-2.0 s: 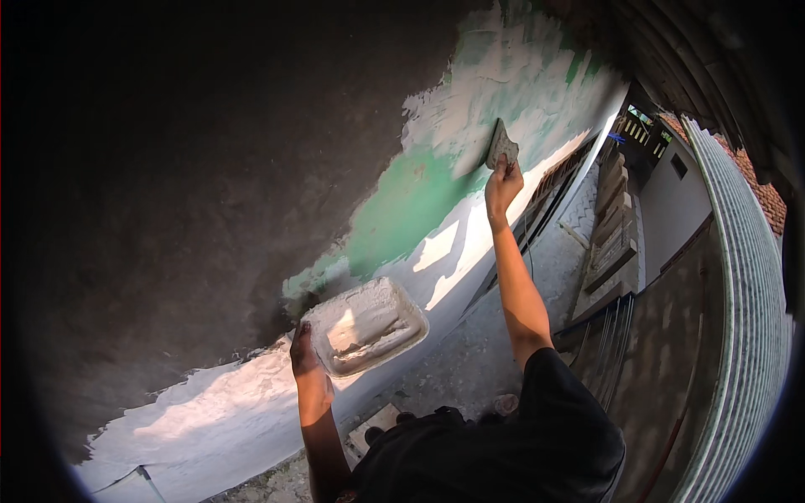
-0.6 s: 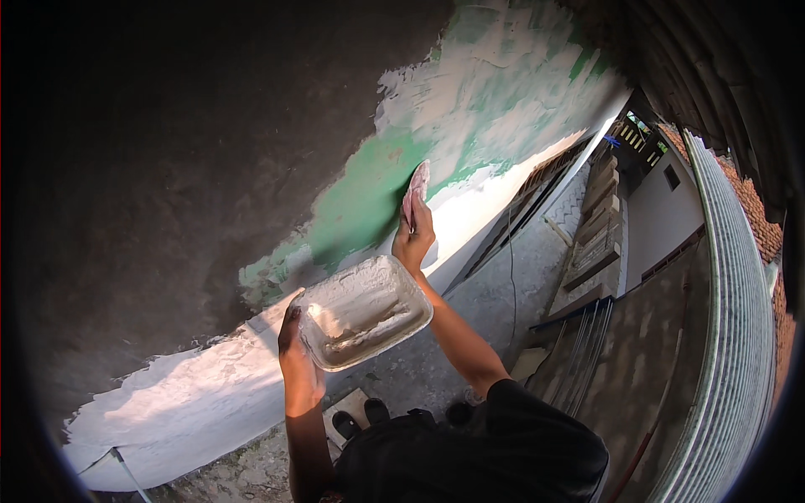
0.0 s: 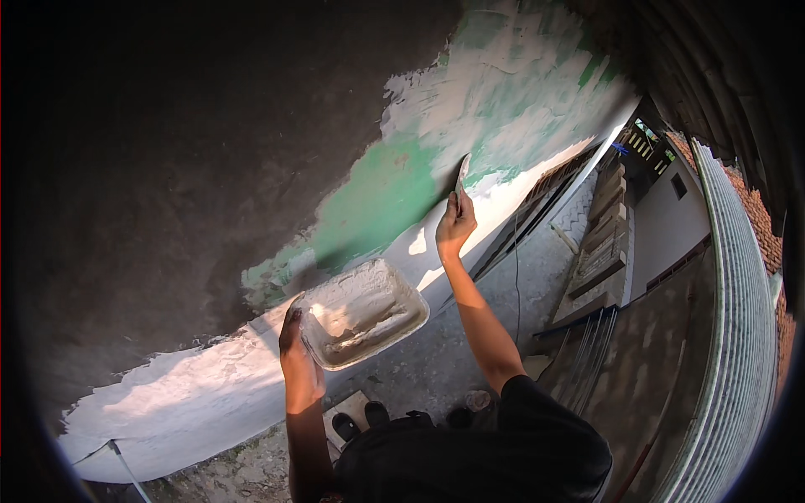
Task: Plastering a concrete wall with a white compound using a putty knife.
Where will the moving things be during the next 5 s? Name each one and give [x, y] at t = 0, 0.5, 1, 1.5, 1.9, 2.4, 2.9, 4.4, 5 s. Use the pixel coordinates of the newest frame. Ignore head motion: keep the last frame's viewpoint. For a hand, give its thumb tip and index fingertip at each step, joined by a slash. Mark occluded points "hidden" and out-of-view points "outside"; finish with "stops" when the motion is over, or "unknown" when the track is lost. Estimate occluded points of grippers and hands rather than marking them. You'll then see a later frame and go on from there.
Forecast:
rectangular plastic tub of white plaster: [361, 313] [380, 309] [365, 328] [347, 328] [346, 327] [347, 324] [347, 319] [344, 320] [331, 326]
plaster-coated red putty knife: [462, 180] [456, 188] [417, 283] [351, 351] [345, 351] [351, 352] [377, 292] [445, 210] [453, 200]
left hand: [293, 317]/[298, 300] [318, 309]/[328, 292] [309, 318]/[315, 303] [294, 321]/[301, 307] [292, 318]/[299, 304] [293, 319]/[301, 307] [297, 316]/[302, 302] [290, 315]/[298, 300] [281, 321]/[290, 312]
right hand: [455, 195]/[457, 189] [445, 202]/[453, 189] [433, 271]/[431, 265] [383, 353]/[360, 346] [381, 347]/[362, 342] [379, 355]/[362, 343] [392, 299]/[389, 293] [455, 216]/[451, 216] [456, 212]/[459, 202]

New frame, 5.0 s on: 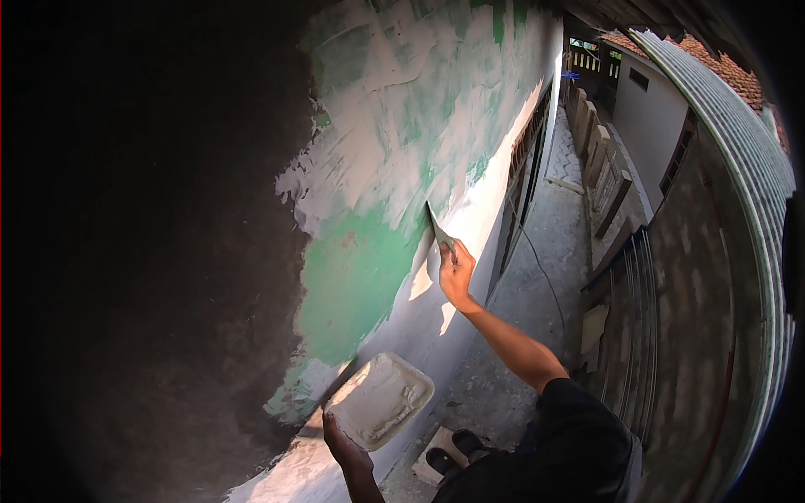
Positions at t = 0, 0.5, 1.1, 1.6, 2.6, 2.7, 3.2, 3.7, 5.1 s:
rectangular plastic tub of white plaster: [379, 401] [379, 404] [385, 396] [413, 353] [440, 333] [438, 335] [425, 347] [404, 351] [414, 327]
plaster-coated red putty knife: [440, 229] [462, 200] [463, 206] [466, 201] [468, 199] [452, 208] [493, 170] [495, 170] [449, 234]
left hand: [330, 417]/[336, 403] [328, 418]/[335, 403] [333, 407]/[340, 394] [356, 366]/[367, 353] [383, 343]/[395, 329] [382, 344]/[392, 329] [372, 356]/[384, 341] [354, 363]/[364, 350] [373, 351]/[372, 336]
right hand: [448, 239]/[447, 228] [463, 208]/[461, 214] [463, 212]/[460, 216] [466, 209]/[464, 213] [471, 209]/[467, 213] [454, 221]/[453, 219] [494, 175]/[490, 178] [496, 175]/[490, 179] [458, 236]/[452, 244]

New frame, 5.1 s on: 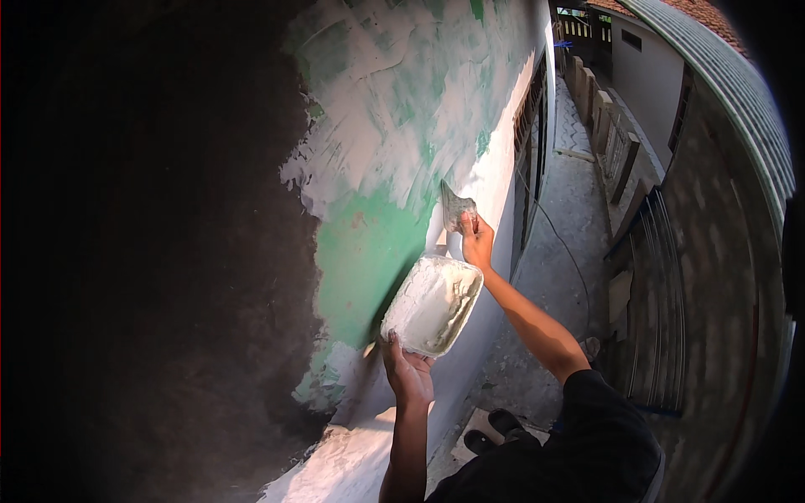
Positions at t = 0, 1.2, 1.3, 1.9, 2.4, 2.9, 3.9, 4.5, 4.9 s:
rectangular plastic tub of white plaster: [431, 306] [387, 372] [394, 373] [392, 400] [382, 415] [381, 421] [375, 407] [378, 395] [401, 387]
plaster-coated red putty knife: [457, 210] [421, 278] [418, 293] [380, 428] [376, 453] [377, 463] [358, 344] [266, 168] [308, 110]
left hand: [393, 333]/[392, 319] [341, 403]/[338, 385] [343, 400]/[342, 385] [351, 420]/[347, 401] [334, 431]/[339, 412] [335, 433]/[342, 417] [319, 429]/[331, 410] [323, 420]/[335, 403] [340, 412]/[348, 394]
right hand: [465, 211]/[461, 220] [428, 282]/[429, 283] [431, 289]/[432, 291] [416, 421]/[389, 426] [388, 437]/[372, 438] [394, 445]/[375, 448] [369, 332]/[367, 323] [289, 191]/[276, 173] [336, 143]/[318, 120]

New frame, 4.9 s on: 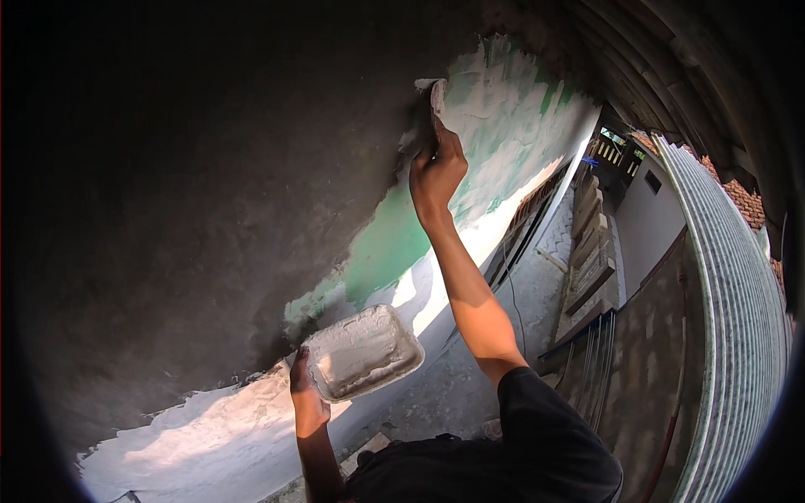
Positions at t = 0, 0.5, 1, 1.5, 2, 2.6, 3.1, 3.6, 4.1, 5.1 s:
rectangular plastic tub of white plaster: [361, 353] [361, 350] [359, 348] [364, 350] [355, 354] [358, 356] [348, 359] [345, 364] [332, 371] [369, 310]
plaster-coated red putty knife: [435, 111] [484, 72] [491, 76] [490, 63] [504, 68] [491, 95] [423, 149] [405, 189] [417, 173] [493, 116]
left hand: [299, 353]/[309, 343] [300, 351]/[310, 340] [297, 347]/[309, 337] [304, 347]/[314, 339] [294, 353]/[304, 343] [295, 354]/[305, 345] [287, 359]/[297, 348] [282, 367]/[292, 354] [272, 374]/[286, 361] [306, 316]/[316, 302]
right hand: [437, 140]/[437, 120] [476, 89]/[477, 82] [497, 78]/[489, 89] [486, 68]/[484, 74] [504, 74]/[499, 83] [490, 103]/[484, 104] [435, 162]/[431, 167] [419, 194]/[416, 196] [418, 186]/[417, 189] [496, 119]/[487, 128]

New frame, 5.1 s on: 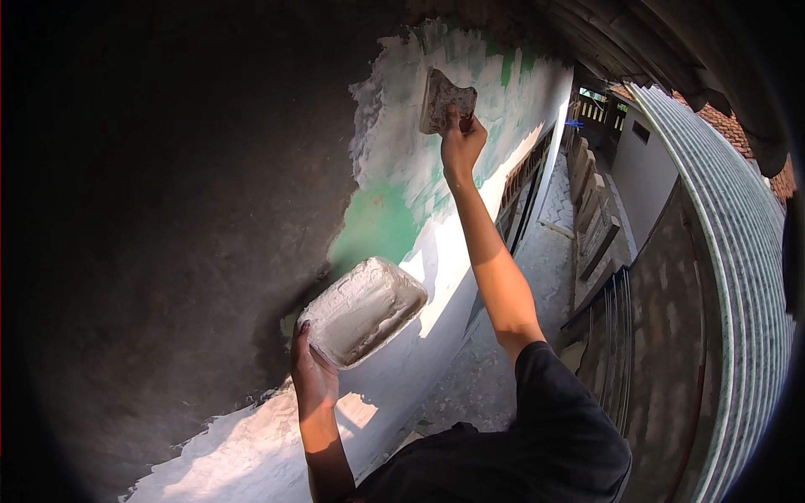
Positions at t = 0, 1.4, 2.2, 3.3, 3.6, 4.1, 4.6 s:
rectangular plastic tub of white plaster: [362, 313] [301, 371] [296, 377] [294, 376] [292, 379] [291, 387] hidden
plaster-coated red putty knife: [447, 102] [329, 246] [399, 218] [336, 251] [345, 271] [381, 265] [373, 256]
left hand: [303, 329]/[312, 314] [241, 389]/[253, 371] [232, 395]/[244, 376] [228, 392]/[238, 376] [229, 397]/[239, 381] [227, 403]/[238, 390] unknown
right hand: [449, 103]/[445, 114] [341, 267]/[336, 244] [398, 230]/[394, 229] [345, 259]/[344, 253] [347, 296]/[345, 272] [379, 274]/[376, 274] [371, 268]/[369, 264]

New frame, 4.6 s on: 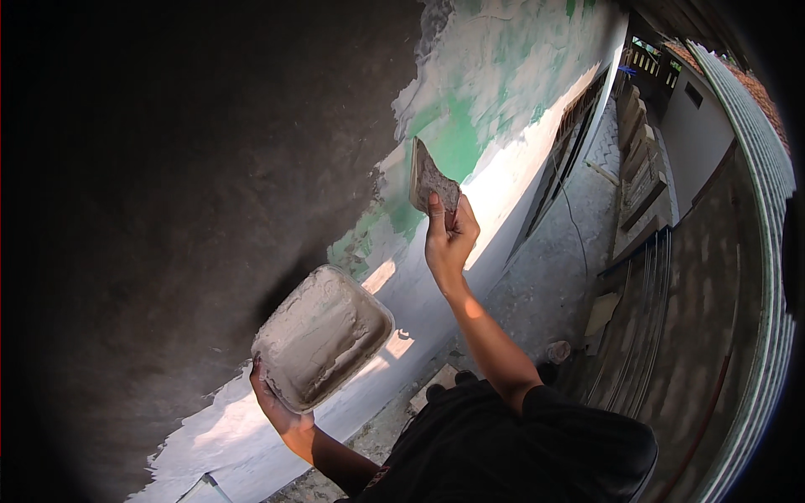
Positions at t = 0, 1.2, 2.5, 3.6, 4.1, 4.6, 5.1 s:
rectangular plastic tub of white plaster: hidden [309, 336] [311, 330] [342, 322] [342, 323] [327, 325] [364, 300]
plaster-coated red putty knife: [431, 182] [385, 208] [412, 171] [453, 169] [463, 126] [499, 117] [470, 155]
right hand: [429, 197]/[426, 192] [399, 211]/[396, 199] [429, 180]/[425, 163] [455, 186]/[454, 178] [457, 155]/[459, 138] [496, 137]/[493, 140] [472, 170]/[468, 169]

